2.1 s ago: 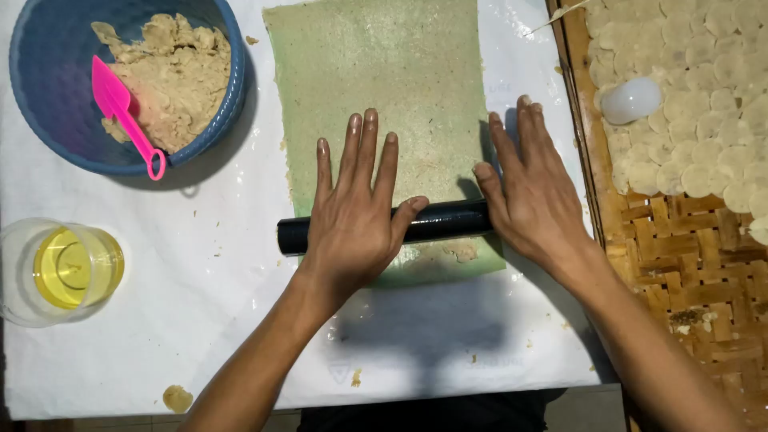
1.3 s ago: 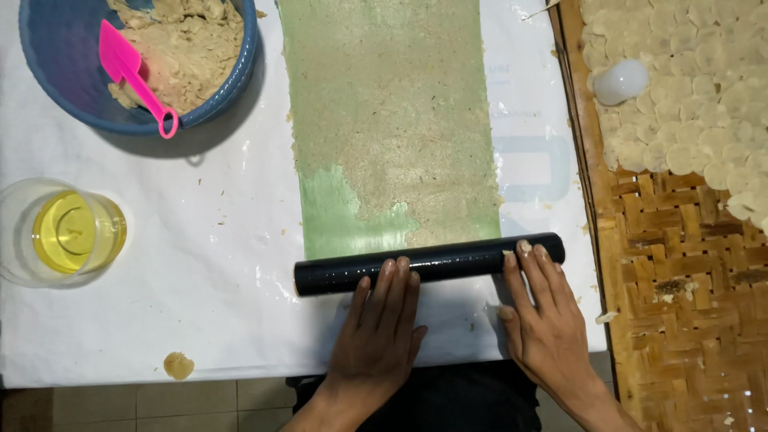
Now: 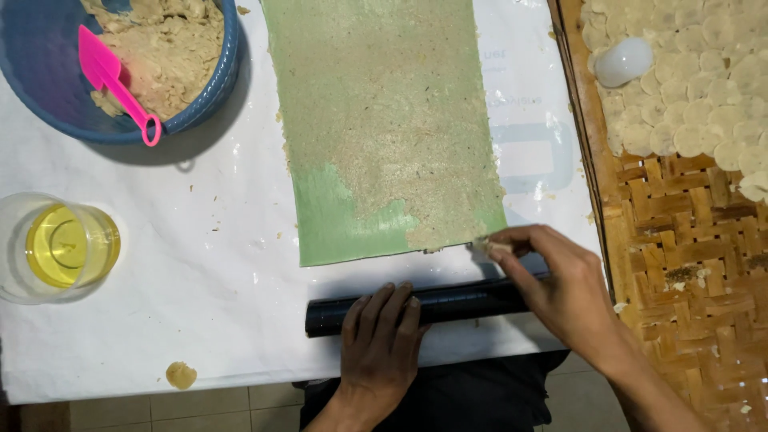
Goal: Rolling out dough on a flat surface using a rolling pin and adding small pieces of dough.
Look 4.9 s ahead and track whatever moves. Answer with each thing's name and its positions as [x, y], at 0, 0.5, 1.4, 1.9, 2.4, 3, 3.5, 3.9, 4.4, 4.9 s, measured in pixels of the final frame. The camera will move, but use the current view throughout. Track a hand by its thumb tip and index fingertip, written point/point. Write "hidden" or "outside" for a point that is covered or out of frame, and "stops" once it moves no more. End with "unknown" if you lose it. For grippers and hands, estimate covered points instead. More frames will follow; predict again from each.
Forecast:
black rolling pin: [444, 304] [445, 301] [420, 214] [424, 241] [447, 289] [450, 303] [452, 301] [461, 295] [433, 228] [432, 235]
tiny dough scrap: [487, 247] [482, 212] hidden hidden hidden hidden hidden hidden hidden hidden
left hand: [426, 321]/[417, 300] [430, 322]/[417, 291] [428, 226]/[400, 169] [445, 285]/[404, 220] [428, 312]/[403, 276] [430, 325]/[412, 298] [432, 323]/[411, 292] [439, 312]/[443, 271] [422, 246]/[409, 201] [444, 276]/[398, 210]
right hand: [497, 259]/[494, 238] [493, 225]/[489, 212] [480, 158]/[487, 110] [498, 221]/[511, 154] [538, 311]/[536, 271] [499, 314]/[481, 281] [499, 225]/[500, 211] [516, 240]/[500, 204] [500, 171]/[506, 139] [503, 201]/[513, 142]

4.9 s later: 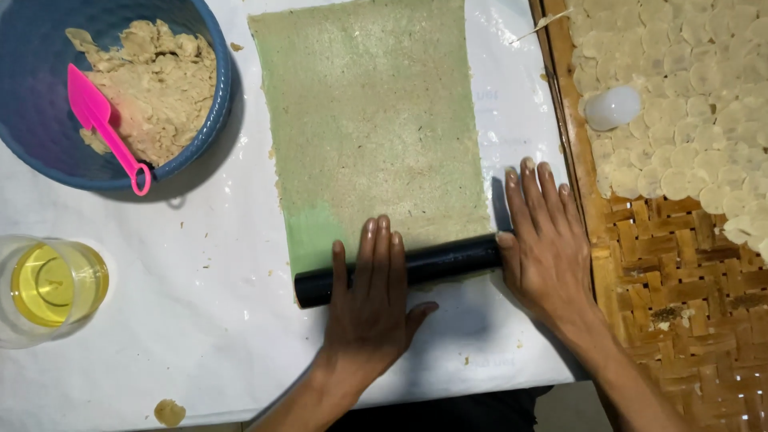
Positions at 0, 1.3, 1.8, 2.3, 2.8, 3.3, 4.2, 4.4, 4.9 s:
black rolling pin: [430, 264] [457, 327] [456, 328] [443, 303] [409, 226] [436, 294] [426, 279] [415, 252] [402, 211]
left hand: [440, 305]/[395, 238] [419, 348]/[404, 320] [419, 351]/[403, 316] [416, 323]/[397, 285] [389, 206]/[343, 152] [408, 355]/[384, 302] [399, 302]/[388, 264] [405, 269]/[371, 209] [383, 181]/[339, 125]
right hand: [501, 233]/[513, 174] [510, 291]/[497, 273] [484, 266]/[480, 255] [515, 257]/[517, 236] [476, 155]/[488, 108] [500, 316]/[519, 264] [482, 274]/[484, 239] [462, 235]/[467, 181] [449, 149]/[456, 97]

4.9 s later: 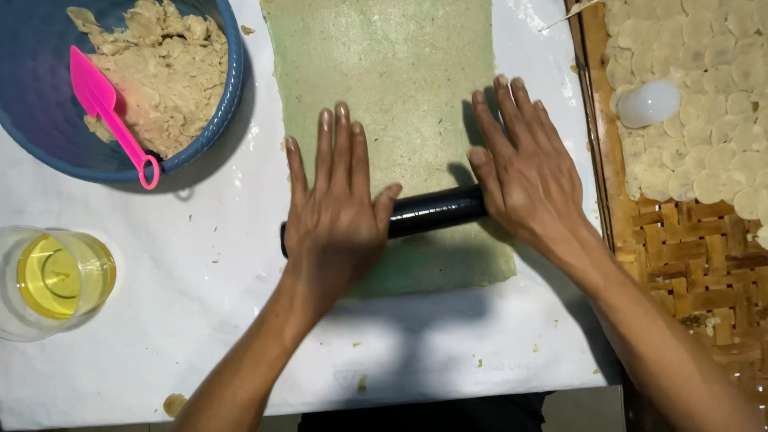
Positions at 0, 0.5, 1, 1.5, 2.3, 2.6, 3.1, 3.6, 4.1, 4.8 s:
black rolling pin: [416, 215] [448, 280] [470, 329] [463, 335] [460, 337] [459, 341] [465, 347] stops
tiny dough scrap: hidden hidden hidden hidden hidden hidden hidden [540, 273] [486, 239] [433, 243]
left hand: [398, 182]/[352, 123] [430, 345]/[406, 289] [435, 358]/[424, 324] [430, 357]/[421, 328] [424, 350]/[423, 330] [424, 353]/[422, 332] [427, 360]/[427, 338] [427, 357]/[428, 339] [428, 362]/[432, 338] [431, 363]/[431, 337]
right hand: [470, 151]/[478, 94] [522, 308]/[530, 255] [570, 294]/[554, 238] [588, 292]/[530, 229] [568, 236]/[536, 186] [573, 295]/[521, 244] [528, 307]/[530, 266] [554, 284]/[555, 269] [489, 250]/[489, 222] [439, 251]/[439, 239]

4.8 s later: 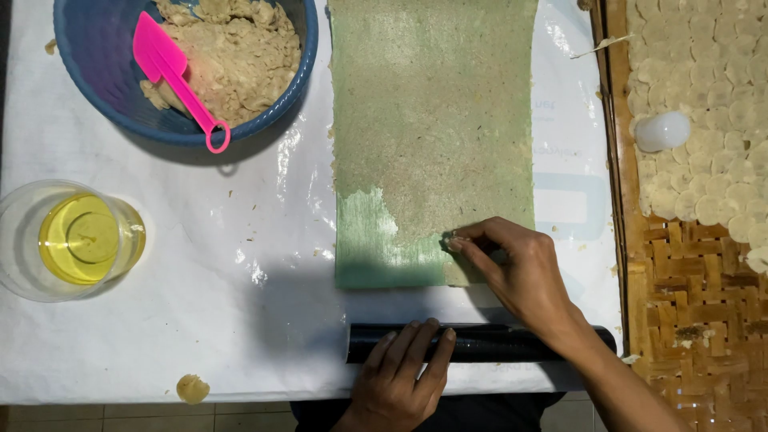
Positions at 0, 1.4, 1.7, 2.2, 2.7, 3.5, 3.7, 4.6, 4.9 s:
tiny dough scrap: [454, 241] [442, 241] [434, 256] [447, 243] [443, 240] [442, 248] [441, 247] [446, 243] [450, 242]
left hand: [444, 359]/[448, 331] [441, 354]/[446, 328] [441, 356]/[446, 329] [440, 355]/[446, 330] [441, 355]/[447, 329] [442, 357]/[446, 329] [440, 356]/[445, 329] [451, 349]/[450, 321] [450, 344]/[451, 311]
right hand: [459, 248]/[459, 238] [455, 249]/[450, 240] [446, 253]/[464, 256] [464, 252]/[454, 237] [446, 241]/[453, 234] [447, 253]/[452, 248] [449, 253]/[456, 246] [452, 255]/[448, 240] [464, 265]/[454, 237]

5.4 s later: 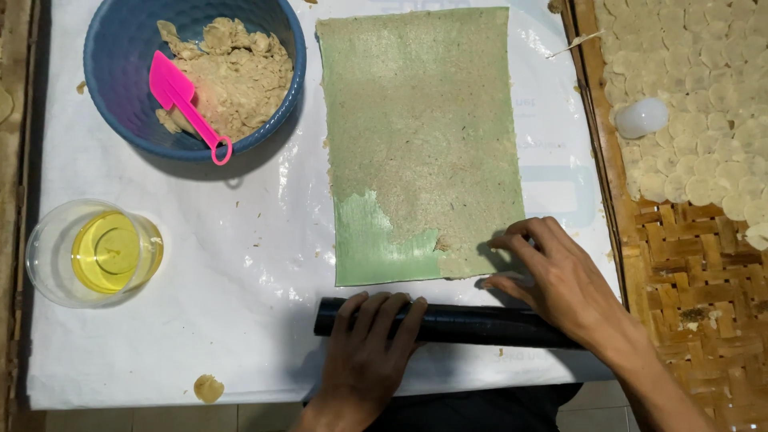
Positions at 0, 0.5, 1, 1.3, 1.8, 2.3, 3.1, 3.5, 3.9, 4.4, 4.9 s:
black rolling pin: [454, 324] [432, 282] [423, 231] [435, 257] [446, 310] [454, 277] [410, 206] [411, 205] [340, 203] [230, 252] [217, 227]
left hand: [421, 333]/[420, 296] [394, 295]/[396, 258] [409, 253]/[391, 195] [422, 323]/[396, 260] [417, 326]/[409, 290] [425, 312]/[400, 271] [369, 272]/[342, 242] [373, 271]/[344, 242] [312, 276]/[290, 257] [240, 284]/[192, 271] [234, 248]/[181, 241]
right hand: [487, 282]/[491, 245] [512, 257]/[517, 238] [472, 202]/[486, 153] [478, 266]/[490, 207] [513, 345]/[514, 297] [487, 303]/[489, 263] [452, 225]/[455, 223] [430, 238]/[430, 234] [432, 254]/[423, 236] [329, 161]/[325, 146] [162, 21]/[144, 5]

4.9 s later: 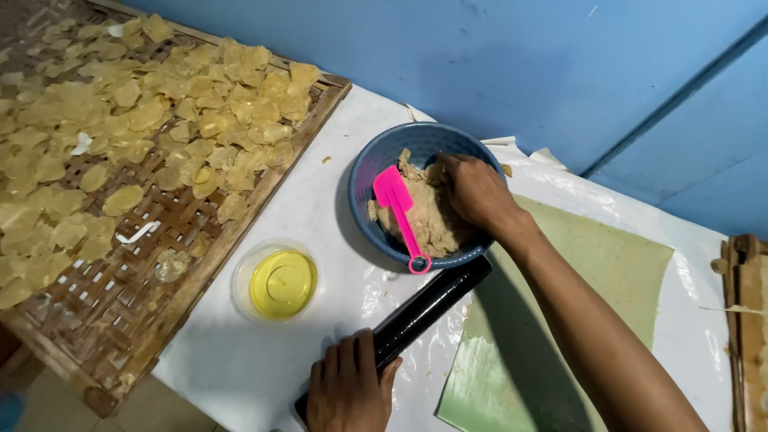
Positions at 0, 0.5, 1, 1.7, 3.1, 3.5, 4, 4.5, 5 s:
black rolling pin: [396, 335] [397, 325] [403, 320] [399, 323] [522, 366] [515, 375] [519, 388] [534, 400] outside
small lump of dough: hidden [442, 151] [455, 181] hidden [640, 425] [592, 420] outside outside outside
left hand: [398, 358]/[366, 331] [392, 353]/[364, 330] [401, 345]/[373, 325] [403, 343]/[372, 323] outside/[470, 427] outside outside outside outside/[536, 411]
right hand: [448, 182]/[439, 167] [454, 156]/[459, 156] [463, 191]/[474, 192] [456, 210]/[466, 212] outside/[664, 421] outside/[590, 427] outside/[591, 412] outside outside

